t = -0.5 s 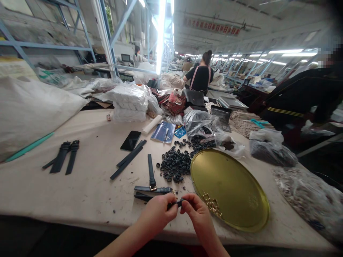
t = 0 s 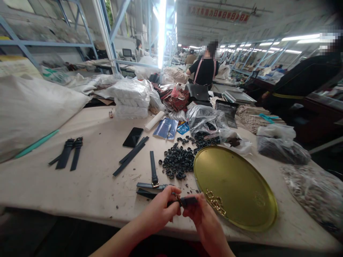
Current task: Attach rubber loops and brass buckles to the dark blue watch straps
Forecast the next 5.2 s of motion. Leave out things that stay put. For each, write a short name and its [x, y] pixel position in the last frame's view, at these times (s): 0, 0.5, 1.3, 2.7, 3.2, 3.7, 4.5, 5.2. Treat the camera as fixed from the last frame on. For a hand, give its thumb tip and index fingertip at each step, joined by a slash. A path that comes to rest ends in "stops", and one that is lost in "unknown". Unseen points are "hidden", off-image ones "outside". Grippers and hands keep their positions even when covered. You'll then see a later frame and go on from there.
dark blue watch strap with buckle: [181, 202] [179, 225] [181, 218] hidden hidden hidden hidden hidden
bundle of buckled watch straps: [150, 190] [150, 190] [150, 190] [151, 200] [161, 205] [162, 201] [164, 198] [165, 203]
left hand: [179, 205]/[182, 196] [183, 226]/[179, 223] [180, 224]/[186, 218] [151, 176]/[153, 175] [151, 212]/[155, 200] [152, 205]/[152, 199] [153, 198]/[154, 196] [151, 212]/[151, 205]
right hand: [196, 196]/[185, 201] [187, 229]/[185, 232] [186, 211]/[188, 214] [163, 201]/[166, 186] [163, 203]/[165, 189] [164, 199]/[168, 183] [175, 192]/[175, 184] [178, 197]/[174, 189]

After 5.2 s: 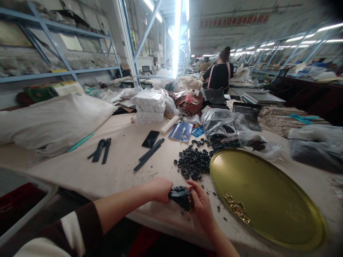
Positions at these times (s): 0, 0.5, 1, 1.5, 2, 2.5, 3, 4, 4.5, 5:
bundle of buckled watch straps: [180, 196] [169, 204] [121, 148] [106, 151] stops
dark blue watch strap: [147, 158] [147, 158] [147, 158] [153, 149] [169, 170] [188, 198] [193, 201] [203, 199] [204, 185] hidden
black rubber loop: hidden hidden hidden hidden [192, 171] [199, 190] [197, 192] hidden hidden hidden
brass buckle: hidden hidden hidden hidden hidden hidden hidden [233, 195] [214, 187] [212, 190]
left hand: [167, 200]/[168, 195] [168, 216]/[164, 211] [117, 153]/[117, 152] [145, 151]/[144, 150] [159, 171]/[165, 169] [184, 196]/[188, 200] [191, 196]/[191, 204] [205, 204]/[202, 209] [209, 193]/[208, 195] unknown
right hand: [193, 189]/[189, 183] [180, 197]/[180, 193] unknown

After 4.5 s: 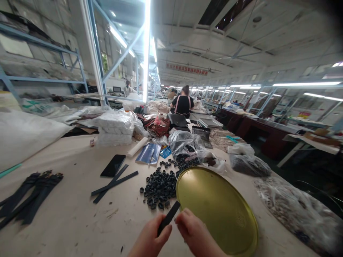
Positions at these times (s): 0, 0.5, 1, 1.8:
dark blue watch strap: [169, 216] hidden hidden [164, 243]
brass buckle: [176, 218] [173, 222] [170, 227] [167, 239]

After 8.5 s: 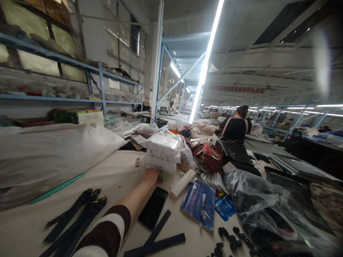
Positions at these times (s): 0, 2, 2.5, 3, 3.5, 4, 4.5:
clear plastic bag of rubber loops: [265, 211] [265, 211] [265, 211] [282, 209] [305, 222] hidden [300, 217]
white plastic scrap: hidden outside outside outside outside hidden [218, 212]

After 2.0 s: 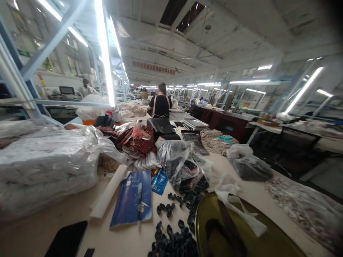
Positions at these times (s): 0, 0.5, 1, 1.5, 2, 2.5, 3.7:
clear plastic bag of rubber loops: [183, 166] [183, 166] [192, 163] [201, 166] [325, 202] [199, 166] [218, 168]
white plastic scrap: [236, 200] [235, 186] [234, 193] [275, 171] outside [140, 227] hidden

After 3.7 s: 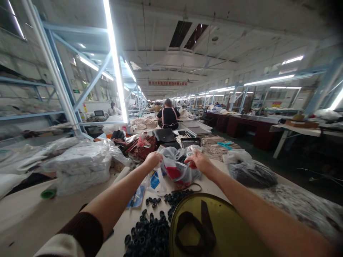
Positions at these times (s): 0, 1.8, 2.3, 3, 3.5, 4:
dark brown fabric strip: [196, 227] [196, 210] [212, 242] outside outside outside
left hand: [162, 157]/[162, 158] outside outside unknown
right hand: [194, 152]/[191, 146] outside outside unknown

